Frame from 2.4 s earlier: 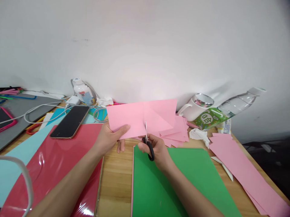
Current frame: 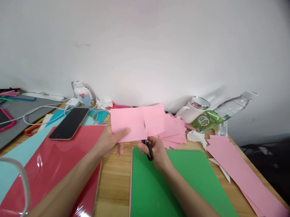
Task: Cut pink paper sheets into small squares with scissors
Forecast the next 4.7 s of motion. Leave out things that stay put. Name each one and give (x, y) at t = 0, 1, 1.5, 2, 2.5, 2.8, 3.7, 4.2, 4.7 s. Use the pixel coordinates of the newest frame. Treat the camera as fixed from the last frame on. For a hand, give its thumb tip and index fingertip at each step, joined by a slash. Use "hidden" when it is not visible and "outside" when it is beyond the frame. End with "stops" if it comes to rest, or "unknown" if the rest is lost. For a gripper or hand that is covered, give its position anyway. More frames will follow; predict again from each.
black-handled scissors: (147, 143) (146, 143) (156, 137) (154, 146) (175, 126) (169, 129) (163, 130) (168, 128) (175, 129)
creased pink paper strip: (141, 123) (126, 114) (134, 133) (122, 149) (145, 139) (139, 126) (132, 111) (136, 123) (142, 120)
left hand: (131, 130)/(130, 134) (123, 122)/(129, 125) (100, 127)/(136, 123) (91, 108)/(121, 117) (127, 136)/(129, 135) (123, 124)/(125, 123) (123, 122)/(123, 122) (129, 131)/(128, 135) (126, 127)/(126, 123)
right hand: (136, 146)/(141, 144) (138, 146)/(140, 139) (146, 142)/(148, 140) (149, 156)/(150, 150) (165, 126)/(166, 122) (161, 130)/(161, 124) (153, 131)/(154, 126) (162, 124)/(160, 123) (165, 126)/(171, 124)

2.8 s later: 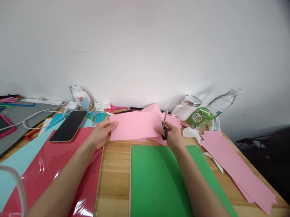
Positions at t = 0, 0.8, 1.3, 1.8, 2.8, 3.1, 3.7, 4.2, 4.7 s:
black-handled scissors: (164, 127) (158, 128) (163, 126) (170, 126) (145, 139) stops
creased pink paper strip: (136, 125) (128, 111) (132, 122) (138, 119) (139, 114) stops
left hand: (121, 124)/(123, 123) (120, 122)/(120, 122) (126, 130)/(125, 133) (123, 127)/(124, 123) stops
right hand: (156, 128)/(157, 123) (149, 130)/(150, 125) (157, 122)/(156, 121) (160, 124)/(165, 122) (136, 143)/(136, 137) (136, 145)/(136, 137) stops

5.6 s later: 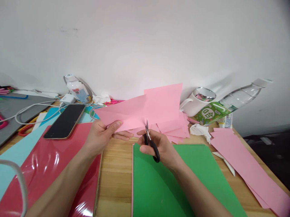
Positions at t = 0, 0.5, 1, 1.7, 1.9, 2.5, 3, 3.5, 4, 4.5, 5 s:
left hand: (123, 123)/(126, 122) (124, 123)/(127, 120) (124, 123)/(127, 121) (123, 123)/(126, 122) (123, 123)/(125, 123) (125, 123)/(127, 121) (126, 124)/(128, 124) (126, 124)/(128, 123) (126, 124)/(127, 123) (126, 124)/(127, 124) (129, 126)/(131, 129)
right hand: (139, 150)/(138, 136) (139, 148)/(138, 136) (138, 146)/(139, 137) (139, 145)/(139, 138) stops

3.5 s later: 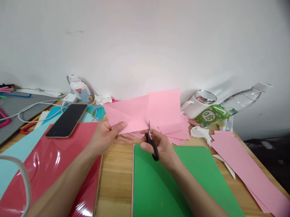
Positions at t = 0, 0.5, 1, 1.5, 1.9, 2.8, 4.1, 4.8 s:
creased pink paper strip: (145, 112) (146, 112) (146, 112) (147, 115) (142, 116) (143, 116) (145, 117) (128, 107)
left hand: (128, 124)/(130, 124) (128, 124)/(129, 124) (128, 125)/(129, 124) (131, 127)/(133, 129) (130, 127)/(135, 127) (130, 126)/(134, 130) (133, 129)/(135, 135) (122, 117)/(126, 117)
right hand: (140, 146)/(142, 135) (140, 144)/(142, 137) (140, 143)/(142, 138) (140, 144)/(144, 137) (140, 143)/(147, 139) (141, 141)/(146, 141) (141, 142)/(145, 139) (145, 149)/(146, 141)

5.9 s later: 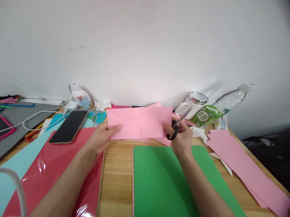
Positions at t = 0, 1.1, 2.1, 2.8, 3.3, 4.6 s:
black-handled scissors: (176, 126) (151, 140) (148, 139) stops
creased pink paper strip: (140, 123) (124, 117) (130, 122) stops
left hand: (124, 127)/(125, 120) (118, 122)/(120, 120) (128, 127)/(128, 121) (127, 127)/(127, 124) stops
right hand: (163, 126)/(168, 119) (141, 147)/(142, 136) (139, 146)/(140, 141) stops

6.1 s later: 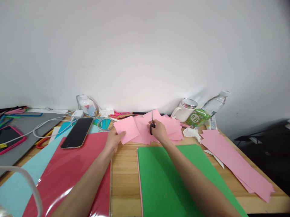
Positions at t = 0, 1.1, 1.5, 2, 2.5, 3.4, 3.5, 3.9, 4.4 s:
black-handled scissors: hidden hidden (154, 130) (149, 135) (159, 132) (165, 130) (165, 132) (157, 133) (169, 127)
creased pink paper strip: (127, 130) (138, 131) (139, 131) (139, 131) (139, 129) (141, 130) (141, 135) (139, 138) (142, 122)
left hand: (128, 131)/(126, 131) (137, 145)/(133, 124) (136, 144)/(131, 123) (135, 139)/(132, 124) (135, 133)/(127, 116) (123, 122)/(133, 129) (120, 122)/(137, 131) (133, 133)/(136, 128) (128, 128)/(130, 124)

